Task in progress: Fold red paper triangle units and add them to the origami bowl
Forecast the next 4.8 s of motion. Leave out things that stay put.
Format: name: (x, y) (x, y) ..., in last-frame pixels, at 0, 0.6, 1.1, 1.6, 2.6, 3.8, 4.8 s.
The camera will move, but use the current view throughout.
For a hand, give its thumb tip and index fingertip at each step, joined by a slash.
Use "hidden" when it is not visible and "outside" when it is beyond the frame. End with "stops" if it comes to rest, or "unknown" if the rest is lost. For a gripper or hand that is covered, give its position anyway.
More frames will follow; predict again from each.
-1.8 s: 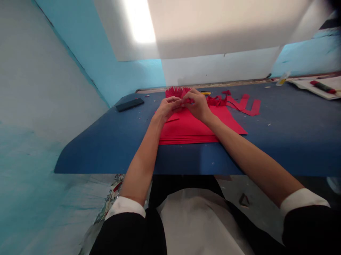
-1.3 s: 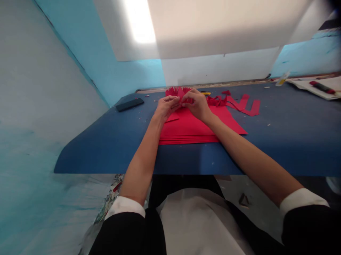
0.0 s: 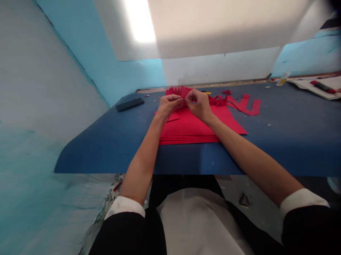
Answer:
red folded paper triangle unit: (184, 101) (184, 100) (184, 95) (184, 94) (184, 95) (185, 96) (180, 95)
left hand: (186, 97)/(181, 99) (187, 97)/(181, 99) (187, 97)/(182, 97) (187, 95)/(182, 98) (186, 97)/(181, 97) (188, 99)/(181, 96) (184, 94)/(177, 93)

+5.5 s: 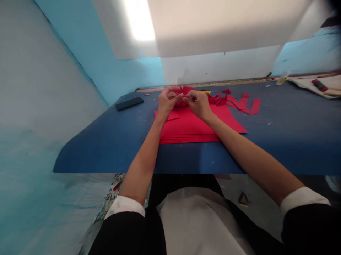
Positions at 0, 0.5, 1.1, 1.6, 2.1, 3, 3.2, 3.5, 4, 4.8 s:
left hand: (184, 92)/(177, 90) (186, 99)/(184, 96) (186, 96)/(180, 97) (181, 91)/(179, 96) (185, 91)/(180, 97) (184, 90)/(181, 94) (184, 89)/(182, 94) (185, 91)/(180, 93) (186, 92)/(181, 94) (187, 102)/(179, 104)
right hand: (178, 96)/(187, 102) (182, 91)/(187, 96) (180, 93)/(186, 94) (179, 97)/(182, 98) (182, 95)/(186, 98) stops

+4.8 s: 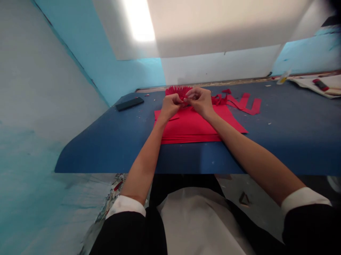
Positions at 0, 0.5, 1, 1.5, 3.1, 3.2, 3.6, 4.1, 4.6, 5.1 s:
small red paper rectangle: hidden hidden hidden hidden (170, 115) (170, 115) (171, 115) (175, 115) (180, 108) (180, 112)
stack of small red paper rectangles: (173, 116) (173, 116) (173, 116) (173, 116) (173, 116) (173, 116) (171, 116) (175, 117) (178, 110) (172, 119)
left hand: (187, 102)/(179, 104) (185, 104)/(186, 106) (179, 105)/(180, 110) (183, 107)/(187, 108) (173, 122)/(169, 113) (173, 121)/(168, 113) (170, 120)/(167, 118) (175, 119)/(176, 114) (174, 110)/(177, 108) (179, 125)/(182, 116)
right hand: (181, 98)/(186, 97) (182, 97)/(185, 102) (182, 102)/(188, 102) (183, 101)/(187, 107) (201, 98)/(202, 99) (199, 97)/(200, 99) (195, 99)/(194, 105) (192, 99)/(197, 104) (185, 110)/(182, 107) (185, 113)/(181, 112)

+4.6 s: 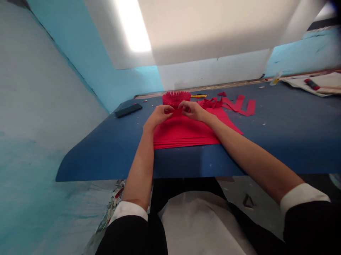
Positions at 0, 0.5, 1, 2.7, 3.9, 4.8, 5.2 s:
small red paper rectangle: (177, 112) (178, 116) (176, 112) (177, 103) stops
stack of small red paper rectangles: (175, 114) (170, 123) stops
left hand: (172, 114)/(175, 112) (178, 128)/(180, 120) (172, 114)/(176, 108) (173, 99)/(172, 94) (176, 99)/(177, 101) (176, 96)/(176, 108) (177, 98)/(179, 101)
right hand: (183, 113)/(180, 111) (183, 116)/(179, 116) (180, 113)/(177, 106) (179, 103)/(180, 105) (180, 99)/(183, 104) (180, 99)/(184, 103) (179, 97)/(184, 104)

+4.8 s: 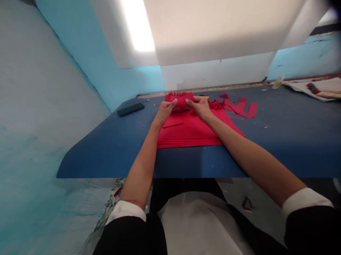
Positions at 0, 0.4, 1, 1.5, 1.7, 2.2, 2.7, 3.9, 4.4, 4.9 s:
left hand: (179, 97)/(179, 108) (180, 98)/(181, 101) (181, 100)/(182, 101) (178, 98)/(179, 99) (179, 99)/(179, 98) (181, 102)/(181, 100) (181, 105)/(183, 101) (181, 102)/(179, 106) (176, 104)/(179, 105) (178, 104)/(178, 104)

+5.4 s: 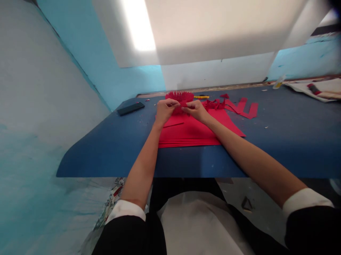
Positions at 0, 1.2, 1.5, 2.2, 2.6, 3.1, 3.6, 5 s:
left hand: (179, 104)/(180, 105) (179, 103)/(178, 103) (179, 102)/(178, 104) (188, 106)/(182, 110) (183, 107)/(186, 107) (182, 107)/(185, 110) stops
right hand: (179, 108)/(189, 113) (183, 105)/(184, 106) (181, 104)/(185, 105) (183, 104)/(186, 107) (189, 102)/(189, 104) (189, 102)/(188, 105) (189, 103)/(187, 105) (180, 103)/(186, 104)

